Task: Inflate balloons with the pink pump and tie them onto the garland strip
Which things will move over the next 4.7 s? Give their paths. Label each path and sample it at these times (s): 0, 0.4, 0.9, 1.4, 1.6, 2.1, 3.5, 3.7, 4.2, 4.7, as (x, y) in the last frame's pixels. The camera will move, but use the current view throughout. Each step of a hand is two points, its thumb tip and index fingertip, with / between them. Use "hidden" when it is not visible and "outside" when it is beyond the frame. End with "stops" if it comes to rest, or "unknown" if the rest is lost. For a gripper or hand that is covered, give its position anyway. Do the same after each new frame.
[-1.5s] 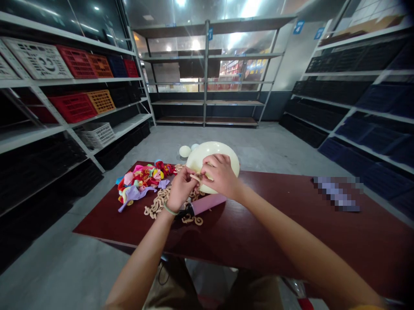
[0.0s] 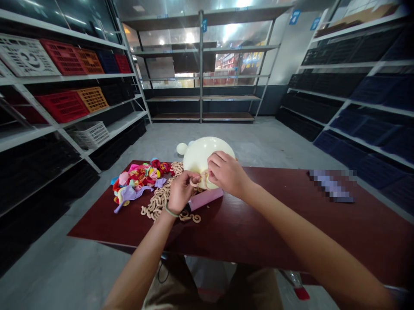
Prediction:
cream inflated balloon: (208, 158) (205, 158) (206, 159) (207, 158) (206, 158) (207, 137) (172, 159) (172, 159) hidden hidden
tan curly clip: (197, 181) (196, 182) (197, 182) (199, 182) (200, 181) (201, 170) hidden hidden hidden hidden
left hand: (198, 179)/(197, 180) (197, 178)/(197, 180) (197, 177)/(197, 180) (198, 179)/(199, 182) (200, 179)/(201, 182) (200, 168)/(199, 169) (173, 173)/(174, 171) (167, 172)/(168, 170) (124, 199)/(122, 196) (127, 201)/(127, 207)
right hand: (210, 171)/(208, 171) (208, 175)/(202, 169) (208, 172)/(208, 173) (218, 174)/(213, 175) (220, 174)/(213, 174) (228, 164)/(227, 151) (205, 189)/(201, 185) (201, 195)/(196, 189) (145, 192)/(138, 190) (146, 191)/(144, 193)

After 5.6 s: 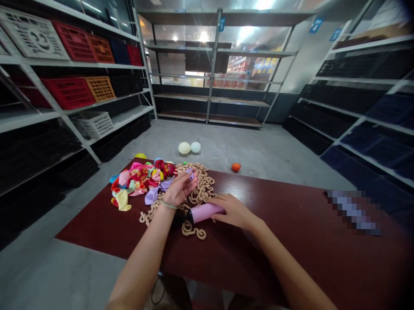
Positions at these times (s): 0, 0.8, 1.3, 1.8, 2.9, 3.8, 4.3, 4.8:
pink hand pump: (202, 212) (223, 191) (217, 193) (213, 192) (214, 195) (216, 192) (214, 195) (211, 198)
lavender balloon: (190, 173) (170, 171) (177, 173) (177, 170) (148, 140) (167, 135) (144, 141) (161, 144)
left hand: (192, 173)/(194, 170) (180, 169)/(179, 165) (188, 171)/(186, 167) (188, 161)/(193, 167) (170, 146)/(171, 151) (185, 152)/(186, 159) (169, 145)/(169, 153) (176, 149)/(175, 155)
right hand: (213, 214)/(208, 201) (232, 202)/(229, 187) (226, 204)/(224, 190) (219, 203)/(219, 188) (221, 204)/(219, 190) (224, 202)/(223, 188) (223, 204)/(220, 189) (215, 210)/(211, 191)

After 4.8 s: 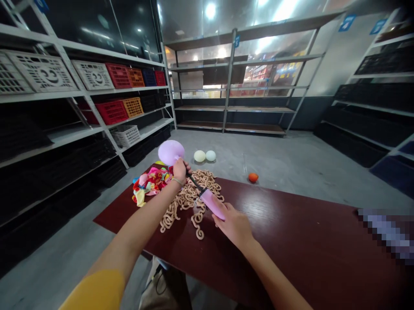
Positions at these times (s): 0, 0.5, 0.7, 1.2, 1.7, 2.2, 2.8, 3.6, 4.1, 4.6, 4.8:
pink hand pump: (211, 201) (215, 200) (214, 200) (217, 198) (220, 198) (237, 197) (241, 196) (238, 197) (229, 194) (218, 196) (228, 194)
lavender balloon: (171, 152) (186, 158) (168, 148) (191, 151) (185, 159) (155, 184) (161, 172) (155, 175) (154, 173) (157, 178) (152, 175)
left hand: (184, 157)/(183, 162) (200, 166)/(201, 172) (183, 154)/(183, 159) (200, 158)/(199, 163) (199, 167)/(200, 174) (185, 175)/(188, 179) (186, 177)/(188, 179) (183, 178)/(184, 181) (185, 178)/(185, 179) (190, 180)/(193, 183) (183, 177)/(185, 179)
right hand: (216, 214)/(213, 197) (221, 211)/(219, 194) (219, 213)/(216, 196) (221, 212)/(220, 193) (227, 209)/(225, 191) (249, 204)/(248, 193) (255, 202)/(252, 191) (256, 203)/(252, 191) (247, 200)/(240, 187) (231, 205)/(225, 190) (243, 200)/(239, 188)

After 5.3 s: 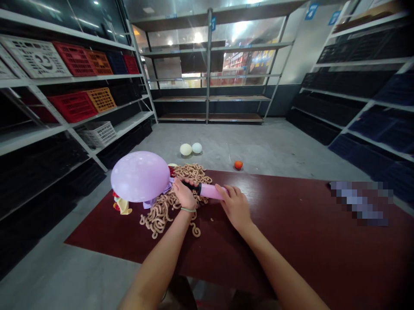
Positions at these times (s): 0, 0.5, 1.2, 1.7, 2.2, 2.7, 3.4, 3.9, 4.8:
pink hand pump: (209, 191) (217, 189) (214, 191) (220, 189) (220, 189) (212, 191) (216, 190) (209, 193) (218, 189)
lavender balloon: (140, 177) (131, 177) (129, 177) (125, 173) (130, 171) (135, 172) (129, 173) (135, 173) (132, 166)
left hand: (179, 176)/(182, 180) (172, 176)/(175, 180) (172, 176)/(177, 180) (166, 176)/(170, 179) (169, 175)/(172, 178) (176, 175)/(181, 178) (173, 175)/(177, 178) (181, 174)/(184, 178) (174, 173)/(176, 176)
right hand: (222, 198)/(215, 186) (231, 194)/(225, 183) (227, 197)/(223, 186) (234, 193)/(230, 183) (234, 193)/(230, 183) (226, 197)/(223, 186) (230, 196)/(225, 185) (221, 200)/(218, 188) (231, 194)/(227, 184)

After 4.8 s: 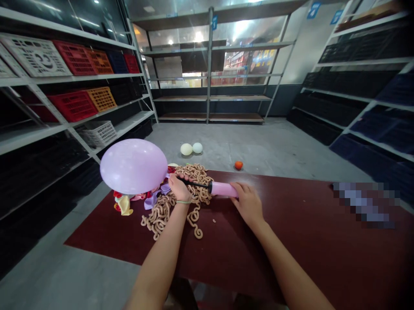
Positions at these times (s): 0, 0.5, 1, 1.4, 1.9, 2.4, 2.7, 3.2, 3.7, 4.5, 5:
pink hand pump: (221, 189) (212, 193) (217, 193) (203, 212) (211, 214) stops
lavender balloon: (134, 166) (137, 171) (121, 162) (155, 142) (200, 145) (240, 165) (240, 170) (244, 167) (218, 148) (217, 158) (223, 162)
tan curly clip: hidden hidden hidden hidden hidden hidden hidden hidden hidden (218, 191) (223, 170)
left hand: (176, 173)/(178, 176) (183, 174)/(186, 177) (163, 160)/(166, 167) (177, 167)/(175, 176) (197, 179)/(197, 182) (215, 188)/(212, 190) (214, 190)/(214, 193) (211, 185)/(210, 193) (198, 174)/(198, 176) (199, 179)/(198, 182) (201, 181)/(201, 182)
right hand: (234, 195)/(230, 184) (221, 201)/(220, 187) (229, 198)/(226, 186) (216, 218)/(208, 199) (222, 186)/(209, 174) (220, 183)/(208, 173) (220, 187)/(213, 180) (222, 184)/(213, 181) (219, 184)/(204, 180) (225, 188)/(222, 190) (227, 169)/(226, 169)

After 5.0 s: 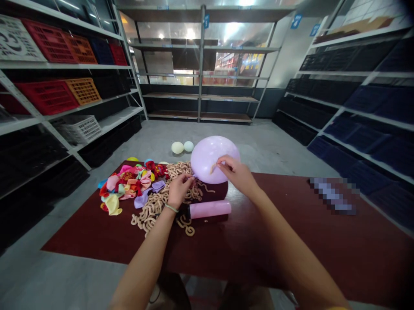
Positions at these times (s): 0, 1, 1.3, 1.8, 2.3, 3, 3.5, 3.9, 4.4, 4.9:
lavender balloon: (215, 159) (222, 166) (218, 163) (216, 165) (203, 157) (189, 149) (180, 146) (212, 173) (211, 174) (214, 182)
tan curly clip: (215, 166) (191, 171) (190, 168) (186, 168) (193, 173) (194, 172) (192, 169) (198, 168) (217, 160) (210, 163)
left hand: (193, 178)/(193, 179) (192, 177)/(194, 178) (192, 177)/(194, 178) (188, 174)/(189, 177) (189, 173)/(189, 177) (190, 174)/(189, 175) (188, 172)/(187, 175) (190, 164)/(189, 166) (209, 163)/(204, 165) (206, 169)/(210, 162)
right hand: (219, 165)/(218, 166) (193, 168)/(194, 172) (192, 166)/(191, 169) (188, 169)/(188, 170) (197, 180)/(201, 176) (196, 177)/(199, 171) (197, 174)/(198, 172) (203, 177)/(203, 176) (227, 158)/(227, 165) (219, 162)/(209, 164)

